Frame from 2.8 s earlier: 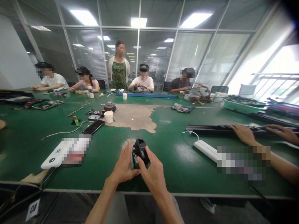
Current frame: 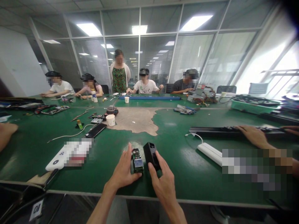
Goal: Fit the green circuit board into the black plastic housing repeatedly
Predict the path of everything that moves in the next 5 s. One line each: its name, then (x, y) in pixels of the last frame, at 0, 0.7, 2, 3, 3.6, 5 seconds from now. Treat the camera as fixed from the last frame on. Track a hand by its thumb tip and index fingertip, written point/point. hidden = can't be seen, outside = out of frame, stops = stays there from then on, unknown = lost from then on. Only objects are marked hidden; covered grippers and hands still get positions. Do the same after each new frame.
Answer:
black plastic housing: (152, 156) (136, 157) (161, 161) (137, 156) (137, 162) (156, 161)
left hand: (139, 174)/(130, 146) (133, 167)/(130, 146) (139, 175)/(130, 145) (142, 180)/(126, 145) (134, 175)/(128, 147) (141, 176)/(129, 148)
right hand: (152, 165)/(156, 152) (136, 165)/(138, 152) (159, 166)/(164, 155) (138, 162)/(139, 149) (135, 169)/(137, 155) (156, 169)/(159, 155)

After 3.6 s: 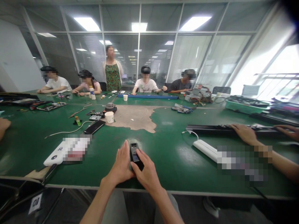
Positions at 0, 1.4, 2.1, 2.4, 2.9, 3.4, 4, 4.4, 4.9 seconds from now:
black plastic housing: (136, 156) (155, 156) (139, 153) (134, 153) (134, 156) (151, 153) (155, 161) (144, 154) (133, 156)
left hand: (134, 168)/(128, 142) (140, 170)/(128, 143) (140, 170)/(127, 143) (133, 164)/(126, 143) (131, 164)/(126, 143) (140, 173)/(128, 143) (138, 172)/(126, 143) (139, 172)/(127, 144) (132, 167)/(125, 144)
right hand: (134, 163)/(137, 150) (154, 163)/(157, 150) (140, 159)/(143, 146) (134, 162)/(136, 148) (135, 164)/(135, 151) (151, 159)/(154, 147) (154, 167)/(158, 154) (144, 161)/(147, 148) (133, 163)/(134, 149)

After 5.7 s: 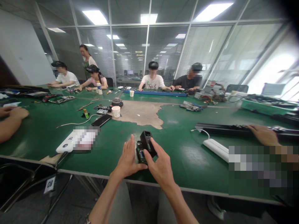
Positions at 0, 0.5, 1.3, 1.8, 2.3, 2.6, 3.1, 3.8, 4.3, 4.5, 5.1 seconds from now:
black plastic housing: (148, 144) (160, 155) (151, 147) (141, 148) (141, 151) (141, 149) (164, 154) (163, 156) (150, 150) (143, 150) (139, 154)
left hand: (145, 165)/(133, 137) (147, 167)/(133, 136) (147, 165)/(133, 137) (142, 161)/(133, 137) (137, 161)/(134, 137) (141, 161)/(133, 137) (146, 169)/(134, 137) (145, 168)/(134, 137) (145, 168)/(133, 137) (143, 166)/(133, 137) (138, 164)/(133, 138)
right hand: (147, 152)/(151, 139) (159, 159)/(163, 148) (151, 153)/(154, 141) (141, 155)/(143, 141) (140, 158)/(141, 146) (141, 154)/(143, 143) (162, 158)/(166, 147) (161, 161)/(168, 149) (151, 156)/(154, 144) (144, 154)/(147, 143) (139, 159)/(141, 147)

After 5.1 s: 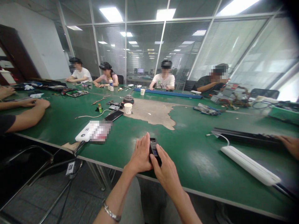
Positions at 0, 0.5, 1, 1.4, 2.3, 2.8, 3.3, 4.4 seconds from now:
black plastic housing: (155, 151) (164, 144) (175, 155) (174, 156) (157, 147) (155, 151) (168, 143) (176, 155)
left hand: (153, 161)/(149, 135) (160, 166)/(148, 134) (161, 167)/(149, 134) (158, 166)/(149, 134) (155, 161)/(148, 134) (154, 160)/(147, 133) (161, 168)/(148, 134) (159, 165)/(149, 134)
right hand: (154, 156)/(156, 145) (164, 150)/(168, 139) (174, 159)/(179, 149) (172, 160)/(177, 148) (156, 152)/(159, 139) (155, 154)/(158, 143) (168, 150)/(174, 139) (173, 159)/(180, 147)

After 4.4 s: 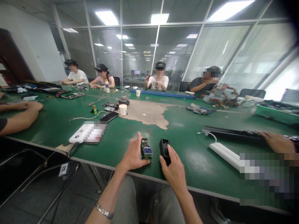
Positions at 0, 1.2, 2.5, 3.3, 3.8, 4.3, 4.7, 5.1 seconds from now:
black plastic housing: (165, 152) (144, 149) (167, 154) (147, 145) (145, 149) (167, 147) (167, 153) (168, 154)
left hand: (149, 163)/(140, 133) (142, 156)/(138, 133) (149, 163)/(139, 133) (145, 157)/(138, 134) (142, 156)/(139, 133) (150, 165)/(141, 133) stops
right hand: (162, 156)/(169, 145) (143, 154)/(146, 142) (164, 157)/(170, 147) (145, 151)/(148, 139) (143, 154)/(147, 143) (165, 151)/(170, 142) (165, 156)/(177, 145) (166, 156)/(179, 145)

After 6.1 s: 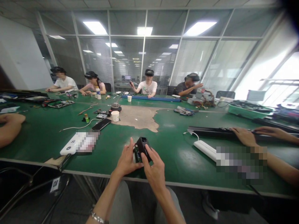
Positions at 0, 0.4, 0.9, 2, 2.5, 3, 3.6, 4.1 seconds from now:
black plastic housing: (143, 149) (139, 148) (138, 149) (156, 154) (146, 148) (138, 151) (137, 152) (157, 152)
left hand: (142, 164)/(131, 139) (140, 160)/(130, 138) (136, 157)/(131, 139) (142, 165)/(132, 138) (141, 163)/(131, 138) (136, 158)/(130, 139) (136, 161)/(129, 139) (140, 164)/(128, 139)
right hand: (144, 155)/(146, 146) (140, 151)/(142, 143) (136, 152)/(138, 146) (154, 158)/(159, 149) (146, 156)/(150, 144) (139, 155)/(140, 145) (138, 156)/(140, 146) (157, 157)/(161, 148)

